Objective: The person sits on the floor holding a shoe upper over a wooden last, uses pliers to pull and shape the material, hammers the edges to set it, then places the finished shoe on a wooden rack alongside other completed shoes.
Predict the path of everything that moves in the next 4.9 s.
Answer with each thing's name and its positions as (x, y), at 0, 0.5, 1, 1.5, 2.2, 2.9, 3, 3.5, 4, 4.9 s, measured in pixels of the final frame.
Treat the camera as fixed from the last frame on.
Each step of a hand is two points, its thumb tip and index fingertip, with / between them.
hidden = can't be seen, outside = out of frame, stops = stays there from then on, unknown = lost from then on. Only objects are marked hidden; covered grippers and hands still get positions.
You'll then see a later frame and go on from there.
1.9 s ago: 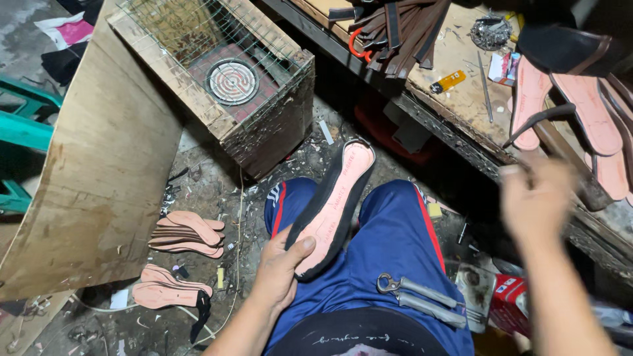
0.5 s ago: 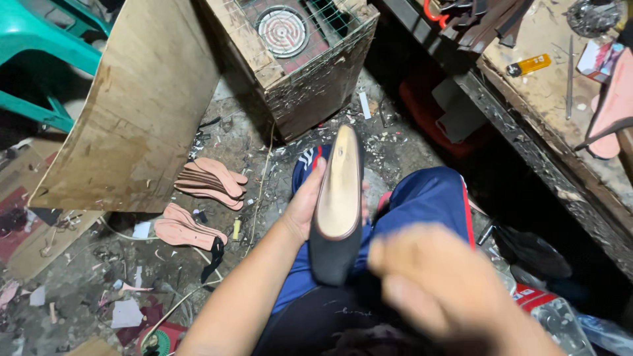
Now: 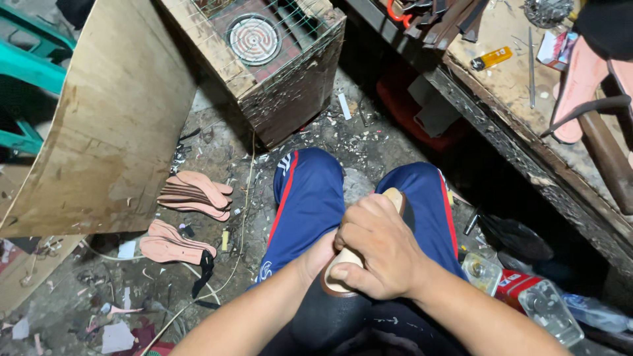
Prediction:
black shoe on wooden last: (348, 265) (324, 225) (274, 216) (304, 221) (319, 208) (330, 224) (327, 221) (315, 223) (322, 217) (330, 208)
grey-handled pliers: hidden hidden (440, 266) (387, 247) (355, 271) (372, 278) (372, 273) (379, 265) (517, 116) (379, 204)
left hand: (369, 216)/(399, 227) (302, 178)/(335, 188) (218, 164)/(256, 160) (269, 151)/(290, 156) (322, 155)/(335, 174) (332, 174)/(344, 191) (329, 171)/(343, 188) (301, 148)/(316, 161) (311, 168)/(307, 149) (333, 242)/(349, 214)
right hand: (334, 274)/(343, 246) (392, 227)/(405, 214) (418, 268)/(426, 258) (378, 268)/(373, 247) (364, 249)/(321, 254) (371, 253)/(331, 255) (367, 250)/(336, 253) (382, 262)/(354, 262) (517, 99)/(498, 102) (359, 206)/(364, 194)

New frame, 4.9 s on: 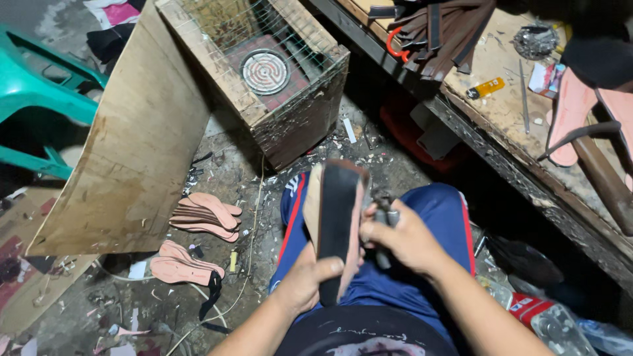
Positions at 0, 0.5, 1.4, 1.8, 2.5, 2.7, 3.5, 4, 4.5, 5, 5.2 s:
black shoe on wooden last: (336, 229) (208, 162) (246, 80) (249, 82) (249, 80) (246, 80) (306, 177) (313, 202) (355, 230) (348, 207) (357, 191)
grey-handled pliers: (383, 225) (447, 209) (473, 229) (475, 231) (475, 231) (478, 235) (347, 194) (378, 238) (401, 275) (390, 226) (386, 221)
left hand: (339, 262)/(354, 235) (237, 166)/(212, 158) (239, 95)/(224, 90) (232, 90)/(222, 102) (234, 94)/(220, 99) (227, 92)/(223, 95) (291, 203)/(310, 167) (311, 170)/(313, 180) (359, 202)/(345, 207) (344, 173)/(333, 186) (348, 154)/(338, 169)
right hand: (364, 228)/(369, 216) (433, 210)/(453, 200) (449, 222)/(467, 220) (449, 224)/(467, 222) (450, 226)/(470, 224) (453, 227)/(473, 225) (327, 216)/(332, 190) (367, 264)/(358, 239) (399, 300)/(386, 257) (369, 246)/(376, 234) (393, 239)/(385, 189)

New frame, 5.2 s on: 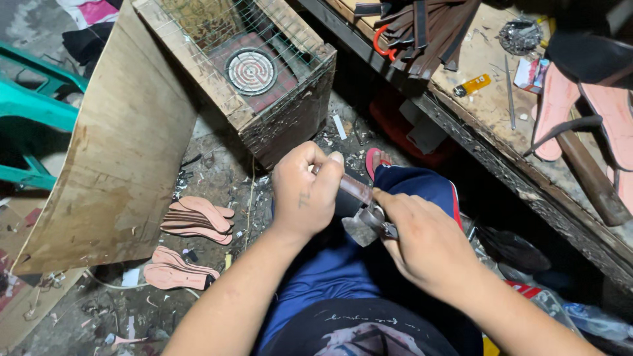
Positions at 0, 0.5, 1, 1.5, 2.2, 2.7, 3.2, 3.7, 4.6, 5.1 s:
black shoe on wooden last: (349, 196) (359, 205) (322, 214) (314, 197) (329, 201) (291, 190) (303, 198) (307, 195) (306, 201) (297, 198)
grey-handled pliers: (379, 223) (388, 226) (352, 250) (353, 234) (359, 229) (321, 219) (325, 239) (334, 221) (327, 223) (315, 220)
left hand: (339, 159)/(329, 174) (351, 166)/(339, 180) (316, 184)/(308, 191) (306, 163)/(300, 175) (318, 172)/(313, 179) (291, 201)/(291, 165) (299, 215)/(295, 174) (307, 213)/(304, 173) (304, 212)/(299, 183) (291, 211)/(287, 183)
right hand: (387, 241)/(377, 192) (370, 226)/(377, 204) (358, 258)/(335, 262) (341, 235)/(338, 241) (354, 244)/(368, 234) (319, 233)/(326, 214) (319, 242)/(315, 250) (333, 231)/(338, 210) (321, 232)/(338, 220) (309, 232)/(329, 221)

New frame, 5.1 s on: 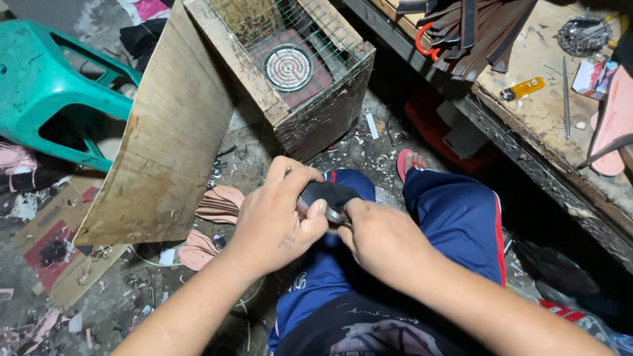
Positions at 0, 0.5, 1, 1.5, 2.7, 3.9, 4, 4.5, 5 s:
black shoe on wooden last: (326, 198) (324, 201) (320, 200) (312, 201) (385, 211) (406, 212) (408, 211) (408, 209) (416, 211)
grey-handled pliers: (343, 221) (339, 222) (327, 221) (312, 224) (363, 238) (445, 282) (445, 282) (445, 282) hidden
wooden-handled cobbler hammer: (625, 155) (625, 155) (625, 155) (625, 155) (625, 155) outside (617, 176) (431, 223) (397, 220)
left hand: (321, 210)/(318, 182) (319, 211)/(313, 183) (311, 214)/(304, 187) (299, 212)/(285, 186) (352, 225)/(347, 202) (367, 237)/(363, 188) (370, 235)/(366, 188) (370, 235)/(367, 189) (375, 233)/(373, 189)
right hand: (336, 232)/(356, 222) (328, 243)/(344, 237) (318, 236)/(337, 231) (304, 240)/(325, 229) (359, 252)/(372, 244) (632, 203)/outside (577, 215)/(601, 221) (422, 253)/(431, 227) (398, 247)/(406, 228)

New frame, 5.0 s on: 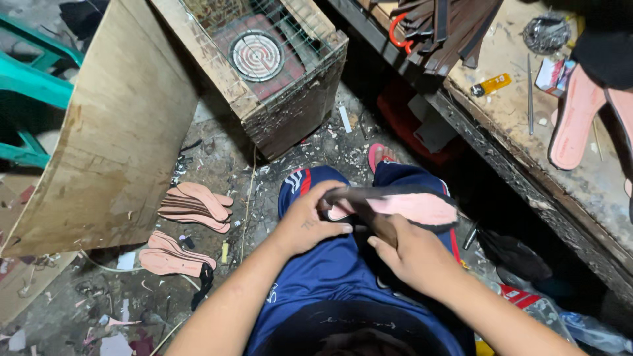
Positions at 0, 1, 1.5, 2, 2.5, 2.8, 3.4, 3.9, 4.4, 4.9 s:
black shoe on wooden last: (391, 207) (381, 235) (383, 244) (382, 250) (385, 255) (394, 244) (398, 240) (397, 240) (393, 246) (390, 247)
grey-handled pliers: hidden hidden (531, 299) (469, 223) (460, 250) (456, 247) (445, 241) (443, 238) (447, 239) (451, 237)
wooden-handled cobbler hammer: (374, 220) (617, 172) stops
left hand: (350, 231)/(348, 186) (371, 202)/(378, 164) (416, 219)/(427, 184) (413, 227)/(426, 196) (416, 232)/(427, 195) (420, 241)/(430, 204) (425, 231)/(440, 207) (428, 226)/(437, 209) (430, 228)/(433, 211) (426, 232)/(430, 213)
right hand: (374, 244)/(381, 224) (406, 303)/(412, 272) (485, 299)/(482, 262) (426, 227)/(438, 216) (434, 261)/(439, 242) (439, 263)/(448, 244) (442, 252)/(444, 246) (439, 250)/(446, 244) (434, 257)/(443, 243) (435, 254)/(446, 243)

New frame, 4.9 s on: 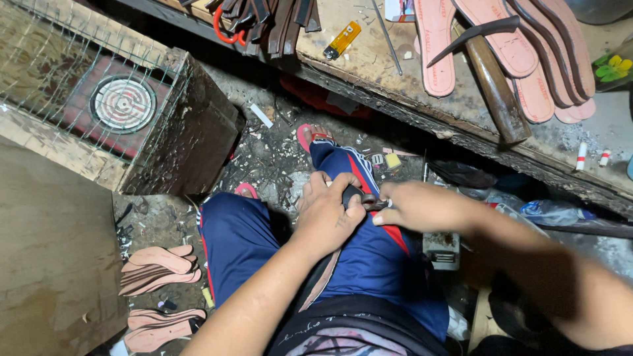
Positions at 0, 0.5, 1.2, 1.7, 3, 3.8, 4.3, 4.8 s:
black shoe on wooden last: (331, 237) (300, 249) (284, 270) (280, 280) (282, 228) (279, 232) stops
grey-handled pliers: (378, 204) (328, 243) (317, 278) (314, 294) (383, 299) stops
wooden-handled cobbler hammer: (490, 73) (490, 73) (490, 73) (490, 73) (493, 69) (398, 224) (445, 301) (387, 227)
left hand: (357, 206)/(354, 186) (305, 242)/(297, 207) (292, 280)/(282, 237) (286, 290)/(279, 251) (329, 230)/(320, 184) (331, 238)/(308, 208) (331, 239)/(306, 205) (335, 240)/(310, 200)
right hand: (376, 221)/(386, 204) (336, 256)/(337, 233) (333, 283)/(322, 261) (323, 307)/(328, 282) (488, 94)/(514, 82) (403, 249)/(415, 226) (386, 261)/(376, 226) (400, 251)/(419, 238)

